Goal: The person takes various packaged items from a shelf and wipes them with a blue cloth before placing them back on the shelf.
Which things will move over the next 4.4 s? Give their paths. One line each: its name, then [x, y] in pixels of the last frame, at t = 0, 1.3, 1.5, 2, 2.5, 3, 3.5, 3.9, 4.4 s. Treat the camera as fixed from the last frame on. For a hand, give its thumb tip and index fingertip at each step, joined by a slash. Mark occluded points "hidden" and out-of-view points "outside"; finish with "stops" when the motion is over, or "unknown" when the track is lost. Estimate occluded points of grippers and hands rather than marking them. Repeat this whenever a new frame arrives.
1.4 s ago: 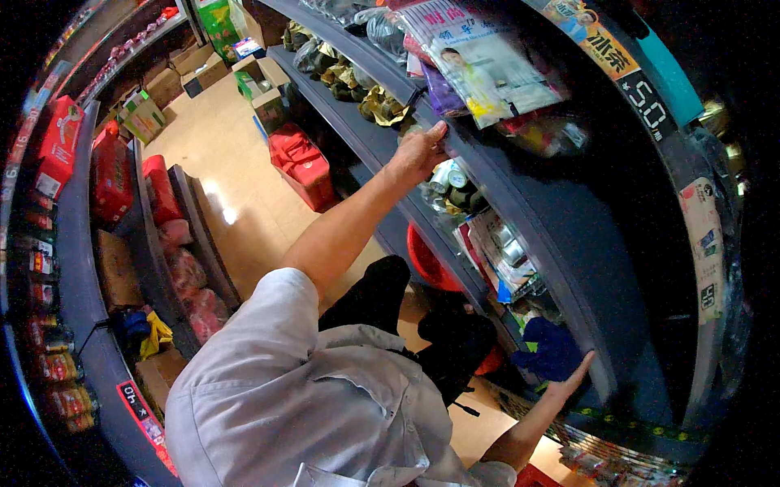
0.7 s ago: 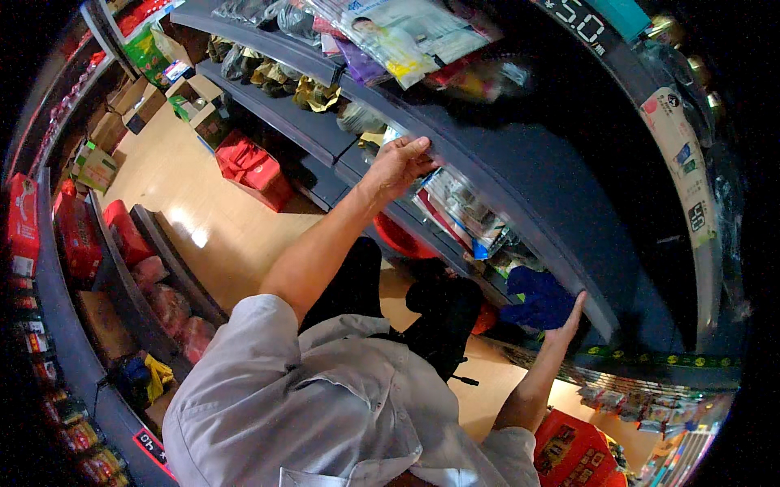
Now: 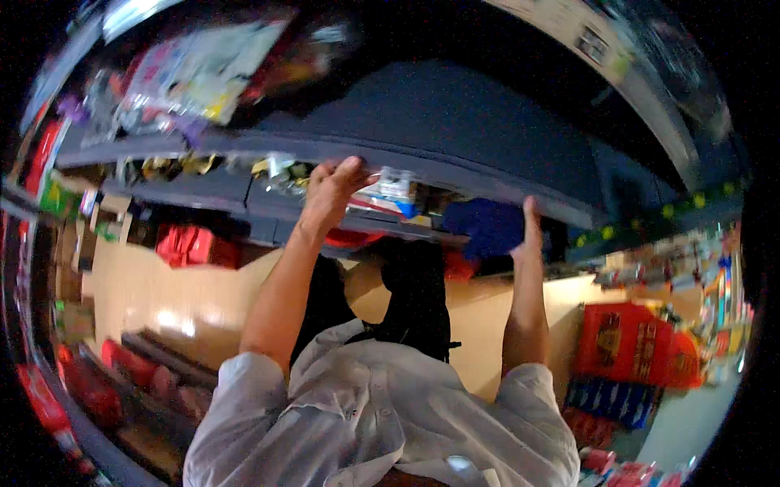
dark blue cloth: [485, 226] [504, 221] [512, 225] [493, 214] [499, 212] [503, 217] [487, 230] [536, 236] [554, 205]
left hand: [353, 158]/[357, 161] [423, 173]/[426, 174] [420, 172]/[423, 172] [399, 166]/[402, 171] [387, 155]/[390, 151] [373, 154]/[383, 156] [368, 150]/[379, 150] [366, 164]/[377, 160] [400, 171]/[396, 175]
right hand: [528, 199]/[519, 192] [541, 202]/[532, 196] [546, 201]/[536, 196] [529, 195]/[519, 195] [528, 192]/[516, 188] [525, 195]/[515, 188] [515, 219]/[496, 210] [545, 243]/[540, 225] [535, 198]/[559, 191]

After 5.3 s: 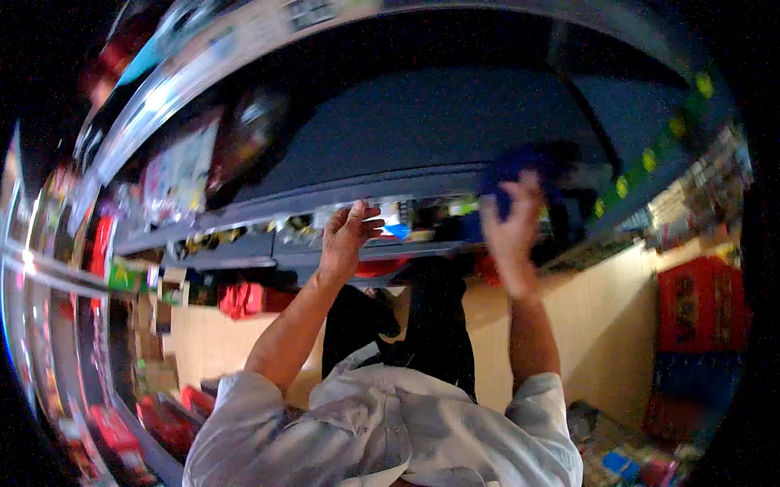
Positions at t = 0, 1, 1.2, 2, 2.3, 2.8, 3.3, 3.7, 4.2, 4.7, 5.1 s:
dark blue cloth: [518, 180] [278, 249] [289, 290] [423, 303] [481, 308] [490, 320] [483, 314] [472, 300] [501, 315] [482, 323] [465, 333]
small white box with green print: hidden hidden hidden hidden hidden hidden [343, 213] [266, 238] hidden hidden hidden
left hand: [349, 205]/[363, 209] [259, 267]/[288, 253] [275, 272]/[295, 264] [337, 270]/[342, 263] [343, 211]/[319, 201] [374, 199]/[356, 182] [357, 231]/[332, 211] [288, 265]/[266, 250] [250, 209]/[245, 206] [262, 222]/[251, 210] [385, 345]/[391, 340]
right hand: [485, 203]/[500, 184] [282, 293]/[282, 262] [300, 329]/[285, 282] [437, 301]/[424, 294] [499, 303]/[477, 293] [505, 311]/[488, 303] [488, 304]/[479, 296] [479, 294]/[468, 290] [470, 331]/[494, 292] [468, 311]/[482, 292] [476, 317]/[467, 316]

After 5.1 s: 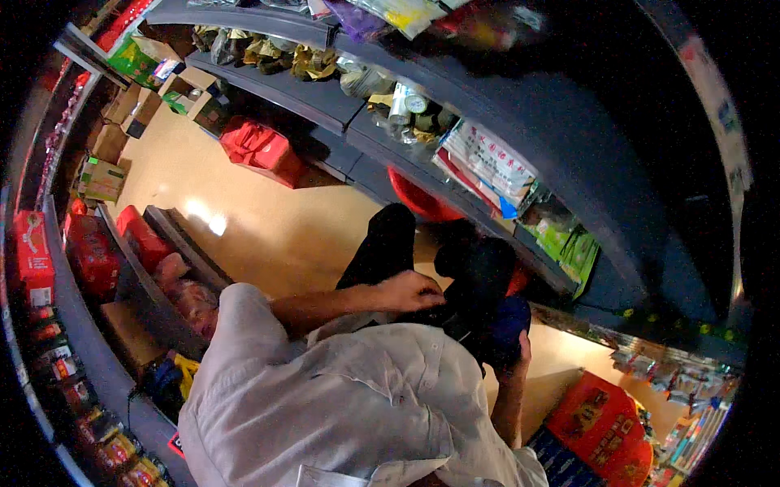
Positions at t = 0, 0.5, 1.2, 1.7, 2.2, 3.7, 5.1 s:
dark blue cloth: [505, 331] [489, 354] [512, 341] [499, 344] [505, 337] [499, 305] [495, 307]
red and white apron package: [490, 164] [490, 164] [490, 164] [490, 164] [497, 175] [425, 231] [445, 22]
left hand: [439, 301]/[440, 296] [445, 321]/[440, 325] [424, 274]/[420, 275] [440, 135]/[427, 127] [446, 169]/[456, 157] [351, 251]/[353, 243] [425, 218]/[411, 188]
right hand: [527, 328]/[510, 317] [510, 355]/[491, 339] [529, 344]/[513, 328] [513, 346]/[498, 331] [521, 339]/[507, 324] [503, 306]/[503, 290] [501, 308]/[502, 294]

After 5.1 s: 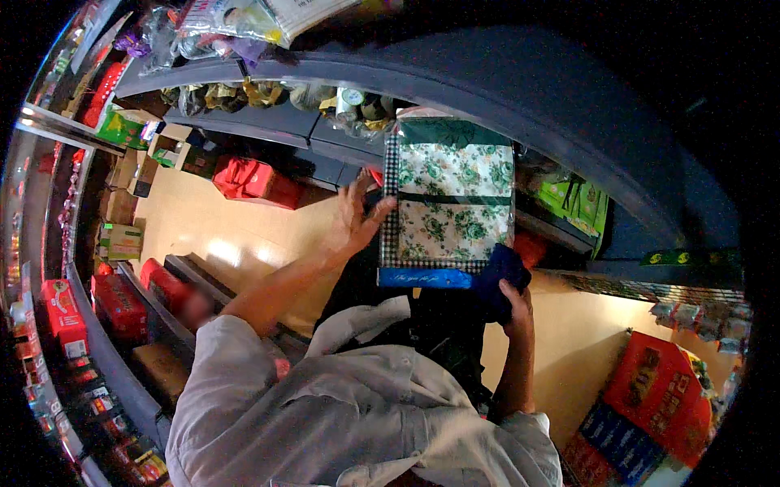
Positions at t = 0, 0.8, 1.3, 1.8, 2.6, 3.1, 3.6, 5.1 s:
dark blue cloth: [500, 282] [508, 281] [502, 276] [515, 272] [453, 228] [480, 198] [492, 239] [551, 292]
green floral apron package: [455, 195] [455, 201] [354, 235] [475, 113] [424, 237] [434, 247] [429, 236] [465, 225]
left hand: [392, 203]/[372, 176] [423, 205]/[418, 187] [303, 233]/[312, 209] [350, 123]/[364, 92] [399, 262]/[405, 238] [403, 257]/[409, 246] [390, 234]/[405, 233] [383, 298]/[410, 263]
right hand: [504, 282]/[507, 267] [510, 282]/[511, 264] [501, 276]/[505, 259] [502, 278]/[512, 263] [445, 253]/[465, 209] [483, 181]/[498, 161] [503, 240]/[509, 216] [571, 284]/[575, 273]

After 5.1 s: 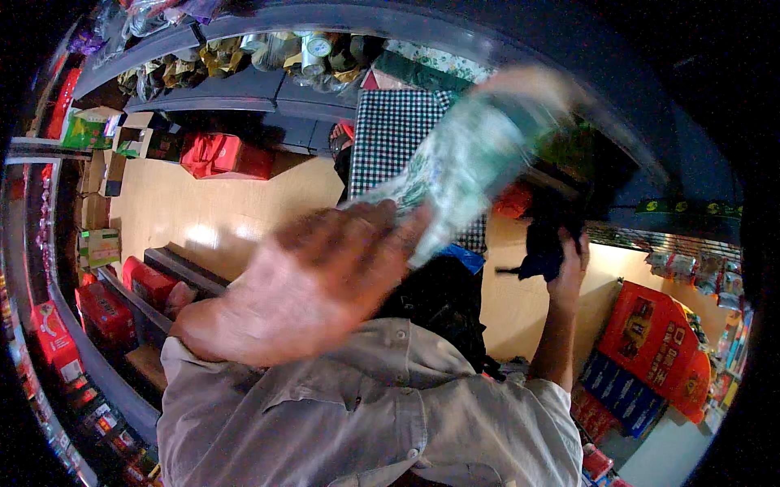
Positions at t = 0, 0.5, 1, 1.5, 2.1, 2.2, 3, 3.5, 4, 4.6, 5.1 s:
dark blue cloth: [547, 241] [434, 206] [504, 183] [348, 242] [513, 211] [500, 204] [479, 216] [460, 224] [442, 231] stops
green floral apron package: [463, 164] [410, 209] [417, 210] [416, 208] [399, 213] [397, 214] [222, 204] [470, 206] [630, 242] [645, 117] [647, 97]
checkered apron package: [396, 140] [396, 140] [396, 140] [396, 140] [396, 140] [396, 140] [396, 140] [396, 140] [429, 164] [396, 166] [387, 165]
left hand: [370, 262]/[397, 217] [348, 220]/[330, 191] [347, 217]/[343, 221] [326, 216]/[335, 215] [314, 218]/[320, 223] [311, 218]/[318, 224] [184, 251]/[180, 224] [456, 318]/[473, 300] [360, 201]/[345, 170] [329, 198]/[313, 181] [334, 197]/[328, 194]
right hand: [567, 233]/[569, 221] [440, 210]/[447, 186] [503, 171]/[515, 161] [369, 252]/[356, 229] [511, 209]/[525, 196] [495, 204]/[508, 189] [483, 212]/[494, 193] [508, 286]/[511, 207] [676, 253]/[682, 232] [680, 173]/[678, 165] [689, 159]/[687, 153]

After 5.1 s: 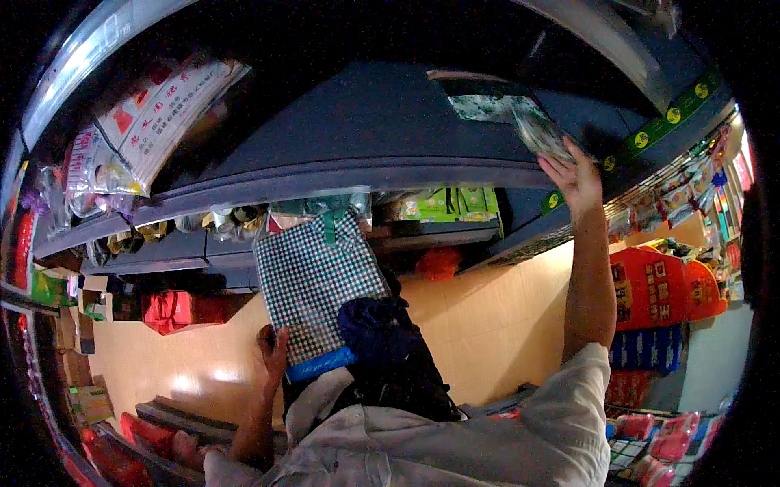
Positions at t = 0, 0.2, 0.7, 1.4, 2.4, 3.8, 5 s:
dark blue cloth: [374, 328] [374, 328] [374, 328] [374, 328] [309, 304] [294, 259] [342, 390]
green floral apron package: [509, 119] [520, 141] [519, 136] [523, 121] [516, 121] stops
checkered apron package: [317, 289] [325, 289] [325, 288] [323, 286] [340, 308] [339, 327] [345, 309]
left hand: [284, 328]/[279, 327] [290, 326]/[283, 329] [289, 332]/[284, 335] [291, 330]/[283, 330] [320, 347]/[321, 338] [305, 343]/[316, 342] [295, 316]/[305, 317]
right hand: [573, 144]/[572, 138] [589, 155]/[612, 147] [482, 116]/[497, 116] [466, 84]/[479, 81] [336, 320]/[313, 292] [313, 261]/[302, 248] [370, 389]/[350, 382]

